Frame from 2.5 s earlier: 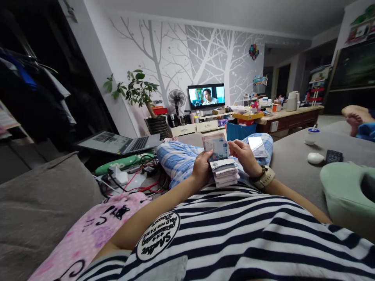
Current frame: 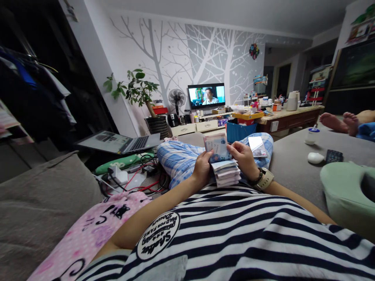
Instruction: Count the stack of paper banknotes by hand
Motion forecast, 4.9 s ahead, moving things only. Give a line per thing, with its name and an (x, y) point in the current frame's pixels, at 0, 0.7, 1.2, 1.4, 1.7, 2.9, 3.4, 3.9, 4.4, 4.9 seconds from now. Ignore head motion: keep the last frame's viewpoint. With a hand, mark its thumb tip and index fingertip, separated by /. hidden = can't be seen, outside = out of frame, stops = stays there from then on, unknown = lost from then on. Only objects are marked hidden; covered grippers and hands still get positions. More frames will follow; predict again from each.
left hand: (217, 148)/(215, 150) (216, 150)/(212, 156) (215, 151)/(212, 157) (214, 152)/(213, 158) (214, 152)/(214, 158) (216, 149)/(213, 150) stops

